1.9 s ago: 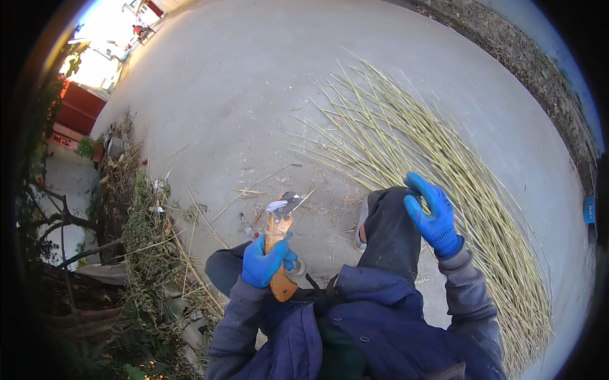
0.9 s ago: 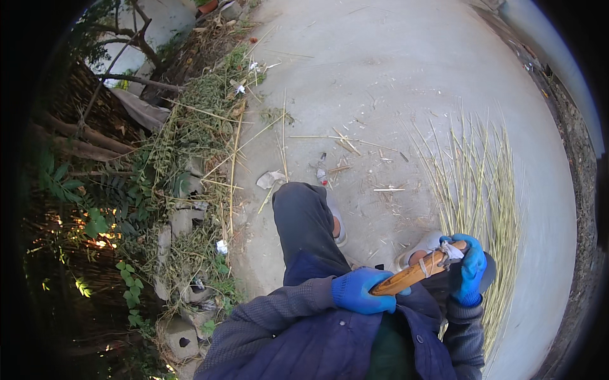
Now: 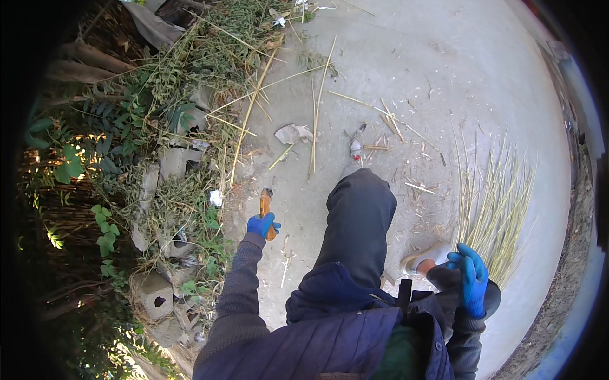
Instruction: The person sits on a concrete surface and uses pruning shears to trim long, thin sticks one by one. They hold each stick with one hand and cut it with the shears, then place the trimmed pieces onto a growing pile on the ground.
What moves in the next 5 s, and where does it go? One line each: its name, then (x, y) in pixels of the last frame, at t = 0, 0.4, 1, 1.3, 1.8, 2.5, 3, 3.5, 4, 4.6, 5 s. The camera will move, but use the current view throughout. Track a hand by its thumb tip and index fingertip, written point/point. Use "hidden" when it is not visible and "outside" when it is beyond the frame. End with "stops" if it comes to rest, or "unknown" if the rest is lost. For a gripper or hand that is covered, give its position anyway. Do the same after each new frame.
wooden-handled cutting knife: (266, 211) (265, 210) (270, 230) stops
left hand: (271, 213)/(274, 217) (271, 222)/(264, 226) (259, 228)/(254, 228) (287, 190)/(283, 176) (433, 269)/(433, 259) (431, 268)/(425, 261) (426, 259)/(424, 249) (423, 276)/(416, 270) (423, 280)/(416, 275) (414, 285)/(405, 280) (426, 290)/(426, 275)
right hand: (467, 258)/(461, 247) (461, 254)/(456, 245) (455, 251)/(448, 240) (476, 259)/(448, 233) (460, 307)/(424, 268) (460, 305)/(437, 289) (467, 303)/(441, 270) (452, 310)/(423, 284) (445, 307)/(420, 280) (462, 323)/(419, 286) (458, 313)/(437, 284)

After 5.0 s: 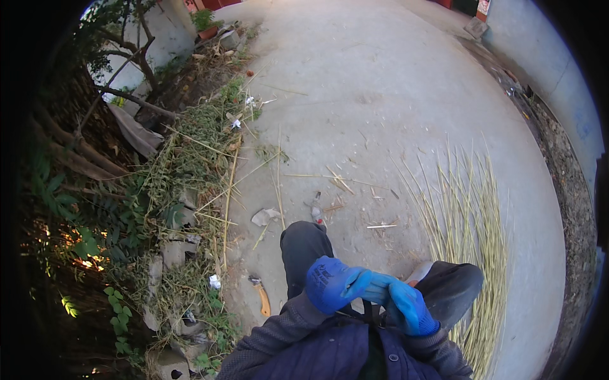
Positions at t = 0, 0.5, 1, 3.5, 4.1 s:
left hand: (368, 284)/(363, 274) (390, 317)/(386, 305) (352, 279)/(386, 265) (327, 207)/(319, 206) (328, 213)/(325, 199)
right hand: (397, 289)/(373, 276) (365, 315)/(374, 275) (415, 290)/(401, 253) (459, 238)/(462, 235) (451, 242)/(455, 235)

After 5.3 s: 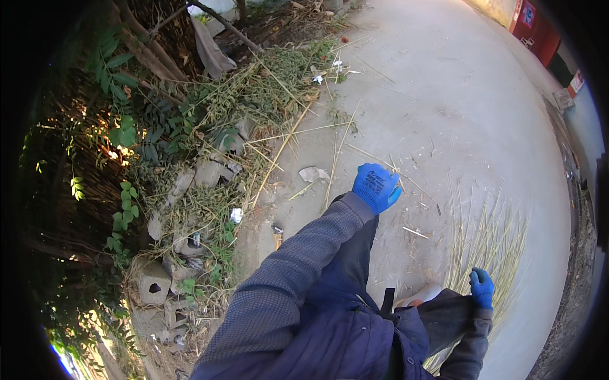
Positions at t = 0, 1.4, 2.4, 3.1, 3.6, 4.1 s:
left hand: (397, 190)/(394, 178) outside (276, 263)/(277, 255) (271, 289)/(265, 286) (287, 308)/(282, 306) (267, 303)/(263, 303)
right hand: (473, 274)/(473, 270) (470, 270)/(472, 266) (448, 259)/(452, 254) (446, 263)/(449, 255) (460, 257)/(461, 251) (475, 239)/(475, 233)

